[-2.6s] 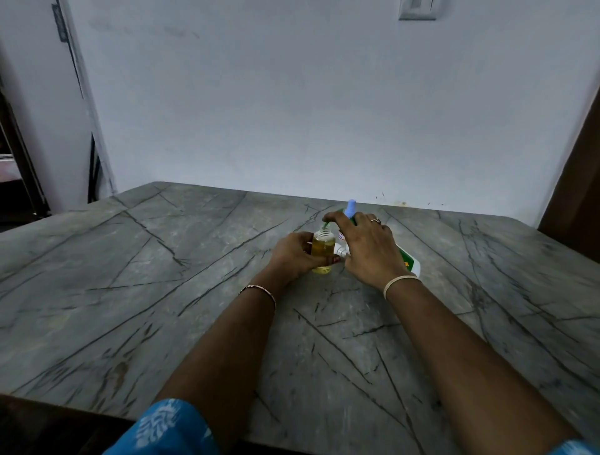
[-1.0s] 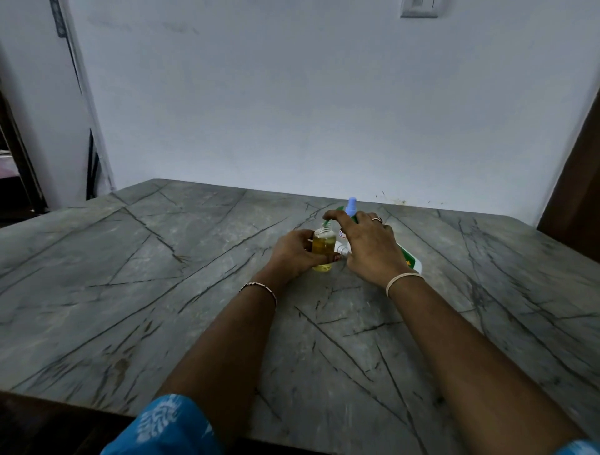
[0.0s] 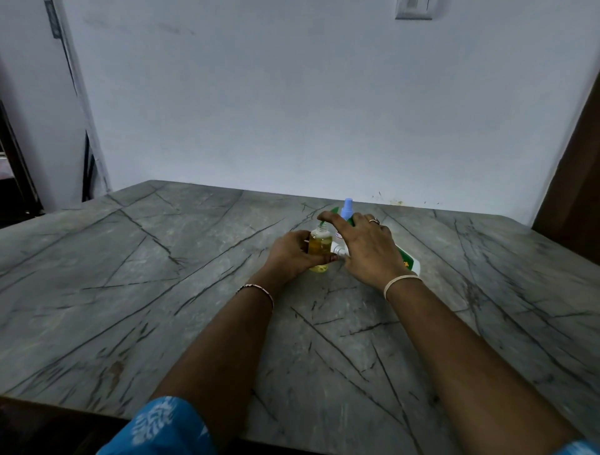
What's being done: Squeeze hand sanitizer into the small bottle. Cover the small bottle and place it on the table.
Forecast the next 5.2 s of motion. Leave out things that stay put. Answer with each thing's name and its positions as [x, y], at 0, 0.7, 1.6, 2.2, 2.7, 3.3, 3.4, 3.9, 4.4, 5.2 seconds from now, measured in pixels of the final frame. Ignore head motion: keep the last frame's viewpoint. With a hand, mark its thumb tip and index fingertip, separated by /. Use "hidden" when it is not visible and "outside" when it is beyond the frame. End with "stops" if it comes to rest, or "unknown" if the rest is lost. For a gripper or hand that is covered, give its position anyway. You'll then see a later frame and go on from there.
small bottle of yellow liquid: [320, 251] [319, 251] [320, 251] [319, 252] [319, 251] [319, 249] [319, 250] [319, 248] [316, 247] [298, 243]
white sanitizer bottle with green pump: [388, 253] [387, 253] [387, 252] [387, 251] [386, 251] [384, 246] [380, 246] [392, 237] [399, 238] [399, 236]
left hand: [337, 257]/[321, 240] [337, 257]/[321, 241] [338, 257]/[321, 242] [337, 258]/[321, 242] [337, 257]/[320, 242] [337, 257]/[320, 242] [335, 257]/[318, 241] [336, 261]/[320, 240] [331, 258]/[311, 236] [311, 252]/[286, 230]
right hand: [343, 252]/[323, 209] [343, 252]/[324, 210] [342, 249]/[326, 209] [342, 250]/[325, 208] [340, 249]/[325, 207] [342, 244]/[337, 187] [348, 242]/[349, 178] [372, 220]/[407, 171] [386, 219]/[408, 188] [343, 239]/[340, 208]

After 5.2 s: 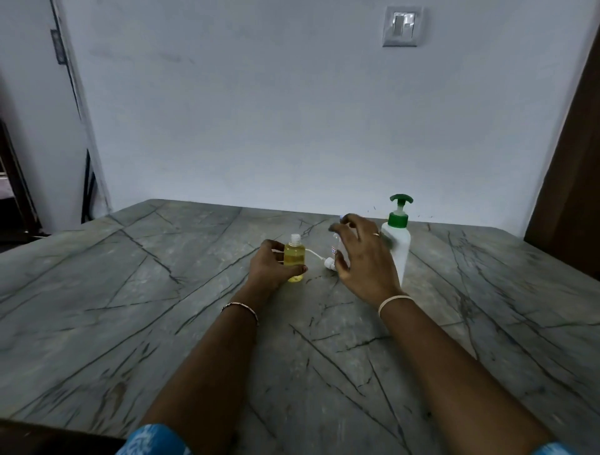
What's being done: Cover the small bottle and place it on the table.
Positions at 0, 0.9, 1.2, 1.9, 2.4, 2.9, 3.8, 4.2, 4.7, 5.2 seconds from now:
small bottle of yellow liquid: [294, 260] [294, 259] [294, 260] [306, 264] [312, 269] stops
white spray cap with tube: [331, 264] [330, 269] [334, 260] [357, 212] [348, 214] [349, 209] [314, 236] stops
left hand: [307, 268]/[283, 247] [306, 268]/[284, 250] [308, 266]/[286, 248] [314, 276]/[301, 254] [316, 281]/[308, 257] [315, 281]/[310, 257] [320, 278]/[309, 256] [322, 275]/[311, 256] [327, 275]/[316, 256] [327, 277]/[318, 257]
right hand: [337, 255]/[334, 226] [324, 274]/[322, 264] [326, 261]/[325, 242] [355, 206]/[351, 202] [346, 213]/[343, 193] [346, 206]/[346, 181] [314, 233]/[306, 222] [314, 235]/[305, 219] [314, 237]/[310, 219] [315, 238]/[308, 222]

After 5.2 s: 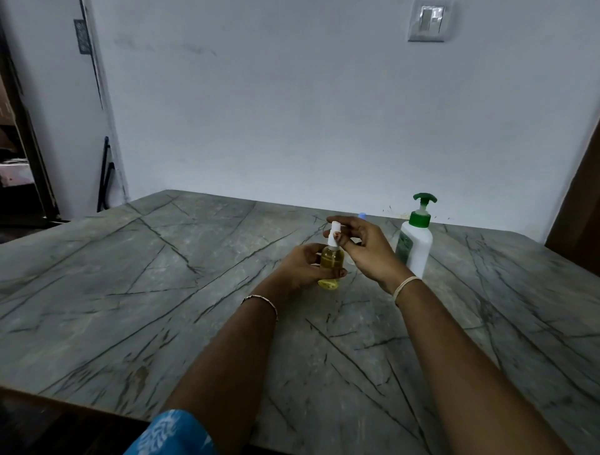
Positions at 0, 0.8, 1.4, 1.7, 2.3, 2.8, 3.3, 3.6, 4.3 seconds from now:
right hand: [335, 234]/[328, 219] [332, 240]/[338, 226] [342, 231]/[335, 223] [329, 238]/[338, 226] [327, 241]/[335, 227] [327, 242]/[335, 228] [326, 243]/[334, 230] [331, 241]/[329, 230] [331, 240]/[337, 227]

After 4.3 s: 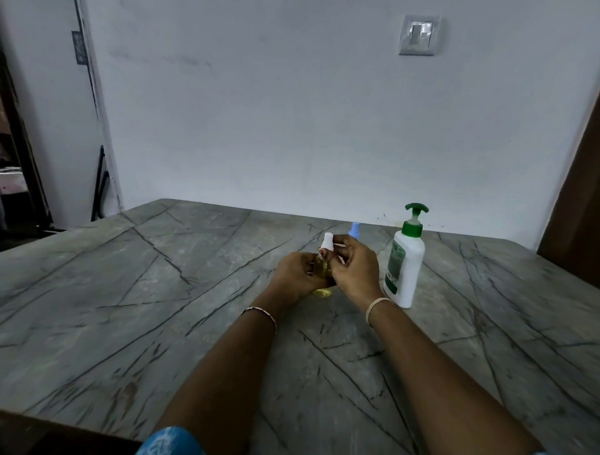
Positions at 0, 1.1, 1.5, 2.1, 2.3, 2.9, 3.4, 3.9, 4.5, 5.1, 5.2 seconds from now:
small bottle of yellow liquid: [323, 275] [307, 260] stops
white spray cap with tube: [327, 243] [309, 234] stops
small empty clear bottle: [348, 260] [348, 260] [348, 260] [348, 265] [352, 278] [338, 291] [340, 291] [338, 291] [338, 292] [336, 287] [336, 288]
blue spray cap: [354, 231] [354, 231] [353, 230] [353, 235] [356, 247] [346, 261] [347, 262] [349, 262] [347, 263] [354, 250] [361, 242]
left hand: [334, 281]/[329, 267] [325, 268]/[299, 237] [326, 268]/[294, 233] [316, 267]/[283, 236] [322, 276]/[297, 246] [348, 291]/[337, 278] [351, 293]/[345, 278] [358, 289]/[345, 283] [353, 293]/[337, 268] [357, 291]/[336, 278] [355, 291]/[336, 277]
right hand: [324, 250]/[330, 236] [338, 241]/[356, 218] [338, 238]/[358, 222] [332, 240]/[338, 241] [335, 251]/[343, 248] [327, 259]/[341, 258] [331, 259]/[335, 246] [343, 262]/[344, 245] [328, 264]/[338, 246] [349, 251]/[349, 227] [356, 243]/[361, 220]

